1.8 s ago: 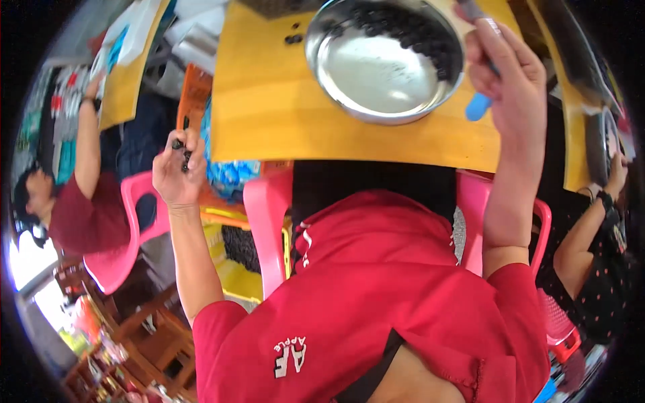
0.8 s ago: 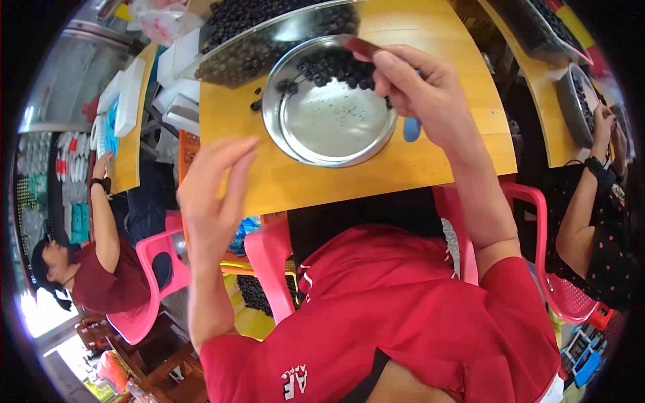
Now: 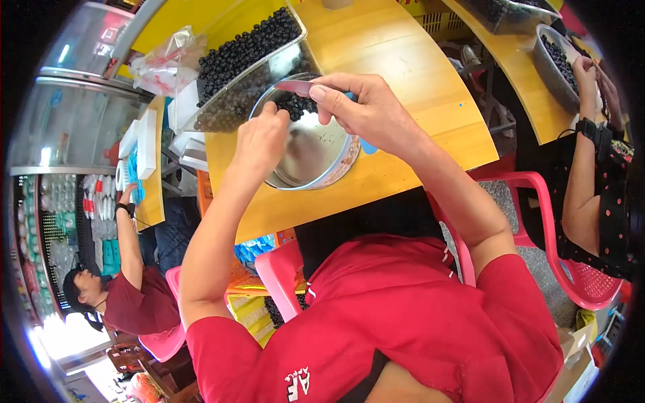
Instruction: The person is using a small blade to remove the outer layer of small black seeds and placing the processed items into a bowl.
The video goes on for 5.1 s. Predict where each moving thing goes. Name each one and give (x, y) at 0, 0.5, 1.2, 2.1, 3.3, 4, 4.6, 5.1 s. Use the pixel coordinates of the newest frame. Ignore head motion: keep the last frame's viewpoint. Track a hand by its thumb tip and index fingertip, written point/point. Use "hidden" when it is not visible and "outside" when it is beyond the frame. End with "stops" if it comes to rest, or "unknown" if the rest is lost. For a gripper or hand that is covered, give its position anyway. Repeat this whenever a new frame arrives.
small knife with blue handle: (341, 97) (333, 103) (338, 103) (327, 106) (331, 86) (340, 92) (331, 102) (323, 107)
small black seed: hidden (297, 119) (303, 116) (292, 115) hidden (288, 124) (271, 126) (268, 138)
small black seed: hidden hidden hidden hidden hidden (311, 119) (296, 116) (291, 122)
left hand: (278, 129)/(278, 124) (299, 121)/(298, 112) (296, 123)/(305, 108) (283, 122)/(288, 105) (295, 114)/(287, 113) (315, 127)/(304, 118) (304, 125)/(295, 115) (295, 133)/(291, 119)
right hand: (315, 92)/(306, 93) (308, 102)/(298, 101) (312, 99)/(301, 106) (315, 105)/(297, 101) (318, 80)/(301, 78) (312, 91)/(307, 84) (299, 113)/(299, 95) unknown

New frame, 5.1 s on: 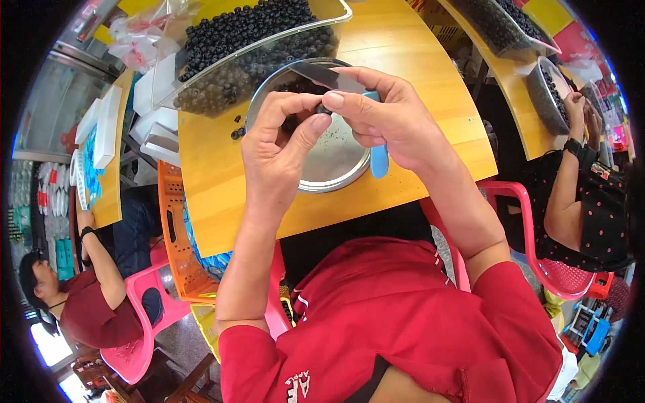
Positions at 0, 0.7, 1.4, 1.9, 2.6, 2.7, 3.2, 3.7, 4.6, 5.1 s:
small knife with blue handle: (367, 99) (359, 106) (398, 78) (406, 79) (397, 85) (393, 86) (377, 98) (366, 99) (362, 107) (361, 107)
small black seed: hidden hidden hidden hidden (318, 119) (326, 109) (330, 110) (319, 106) (317, 110) (316, 114)
left hand: (326, 122)/(323, 105) (311, 113)/(316, 100) (291, 85)/(306, 91) (330, 117)/(327, 108) (310, 127)/(299, 115) (326, 122)/(315, 109) (335, 122)/(327, 97) (323, 119)/(319, 99) (313, 116)/(318, 102) (310, 116)/(314, 96)

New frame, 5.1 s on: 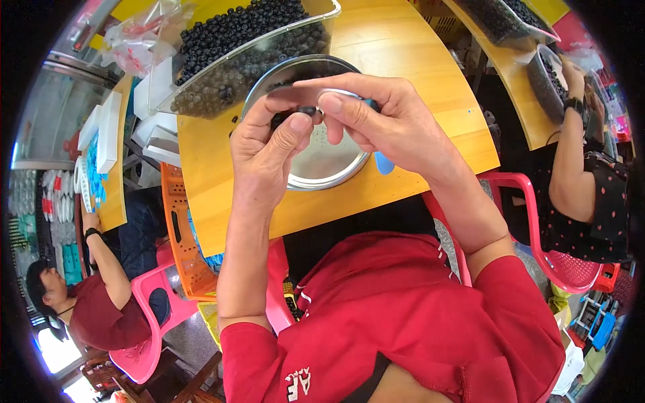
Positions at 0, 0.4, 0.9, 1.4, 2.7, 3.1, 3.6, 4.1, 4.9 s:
small knife with blue handle: (351, 101) (381, 76) (397, 75) (371, 96) (363, 79) (347, 97) (348, 94) (398, 68) (390, 71)
small black seed: hidden (320, 114) (317, 113) (327, 107) (305, 97) (297, 96) (293, 94) hidden hidden
left hand: (300, 113)/(303, 93) (288, 87)/(302, 86) (319, 119)/(317, 104) (330, 119)/(313, 95) (298, 100)/(309, 87) (291, 102)/(298, 84) (284, 101)/(294, 84) (328, 89)/(329, 93) (322, 127)/(314, 111)
right hand: (328, 97)/(302, 89) (367, 67)/(336, 61) (381, 65)/(356, 62) (339, 89)/(318, 77) (345, 73)/(327, 56) (330, 92)/(306, 76) (327, 88)/(304, 81) (386, 55)/(361, 51) (375, 61)/(351, 57)

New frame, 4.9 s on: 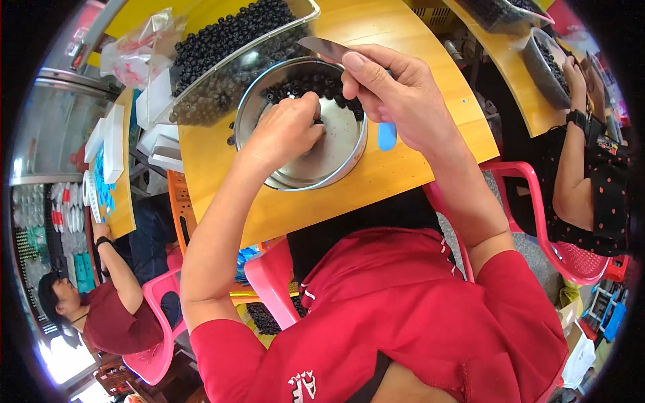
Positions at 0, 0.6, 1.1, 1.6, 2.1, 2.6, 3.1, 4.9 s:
small knife with blue handle: (369, 69) (341, 95) (343, 93) (342, 89) (338, 88) (338, 91) (388, 61) (340, 97)
small black seed: (317, 122) (299, 111) (296, 98) (298, 107) (288, 99) (291, 104) hidden hidden
left hand: (315, 128)/(307, 113) (286, 106)/(295, 108) (296, 110)/(295, 95) (299, 117)/(297, 96) (281, 107)/(292, 88) (283, 111)/(292, 93) (300, 85)/(309, 95) (298, 114)/(289, 98)
right hand: (352, 60)/(330, 58) (309, 110)/(296, 86) (308, 95)/(301, 80) (307, 89)/(297, 77) (300, 93)/(291, 77) (304, 92)/(291, 83) (372, 52)/(350, 47) (312, 96)/(297, 78)

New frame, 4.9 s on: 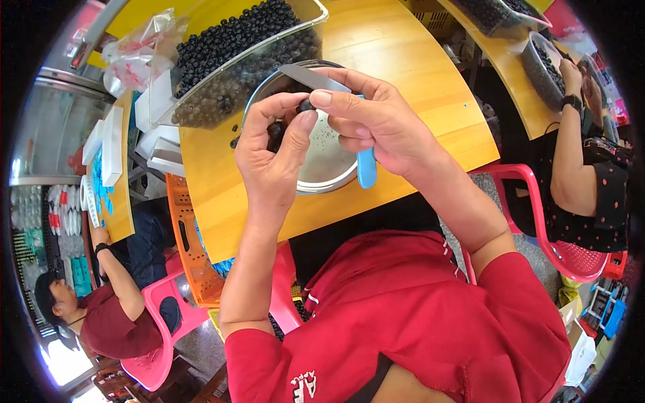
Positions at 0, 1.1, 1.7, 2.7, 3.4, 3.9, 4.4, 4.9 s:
small knife with blue handle: (351, 99) (343, 103) (348, 104) (373, 77) (386, 61) (376, 66) (366, 81) (363, 88)
small black seed: (306, 106) (293, 108) (270, 110) hidden hidden hidden hidden hidden
small black seed: hidden hidden hidden hidden hidden (312, 127) (328, 98) (323, 97)
left hand: (308, 115)/(298, 99) (288, 111)/(295, 101) (252, 118)/(275, 103) (197, 295)/(200, 289) (298, 115)/(305, 109) (306, 131)/(306, 119) (331, 107)/(327, 93) (320, 104)/(321, 87)
right hand: (325, 97)/(307, 79) (320, 101)/(297, 88) (324, 96)/(299, 100) (361, 57)/(333, 49) (372, 50)/(348, 59) (363, 56)/(339, 56) (333, 80)/(327, 68) (332, 85)/(323, 74)

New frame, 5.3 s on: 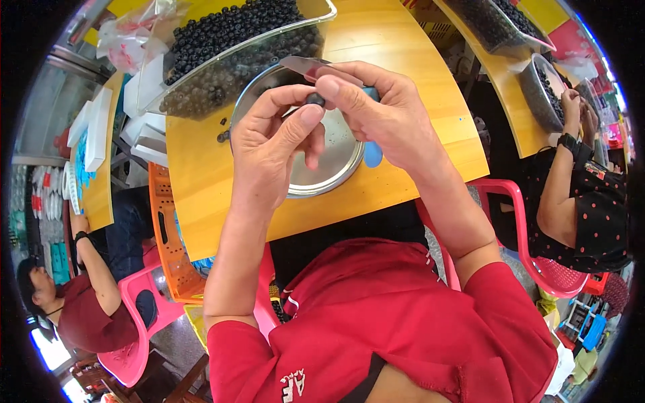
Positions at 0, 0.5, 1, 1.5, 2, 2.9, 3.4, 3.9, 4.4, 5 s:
small knife with blue handle: (359, 92) (353, 96) (355, 93) (353, 96) (362, 88) (393, 70) (373, 88) (364, 98) (361, 98) (356, 100)
small black seed: (315, 100) (311, 96) (307, 96) (303, 98) (289, 89) (293, 102) (294, 108) hidden hidden hidden
small black seed: hidden hidden hidden hidden hidden hidden (333, 106) (322, 112) stops
left hand: (311, 108)/(315, 92) (302, 104)/(307, 90) (297, 105)/(305, 84) (294, 107)/(296, 84) (270, 91)/(298, 81) (316, 116)/(307, 107) (333, 120)/(325, 97) (323, 121)/(321, 102) (319, 120)/(314, 106) (327, 125)/(322, 110)
right hand: (329, 79)/(316, 76) (336, 91)/(314, 72) (338, 88)/(313, 81) (331, 93)/(311, 89) (346, 78)/(322, 78) (378, 59)/(352, 58) (337, 88)/(324, 74) (329, 103)/(323, 86) (333, 99)/(321, 87) (332, 100)/(315, 93)

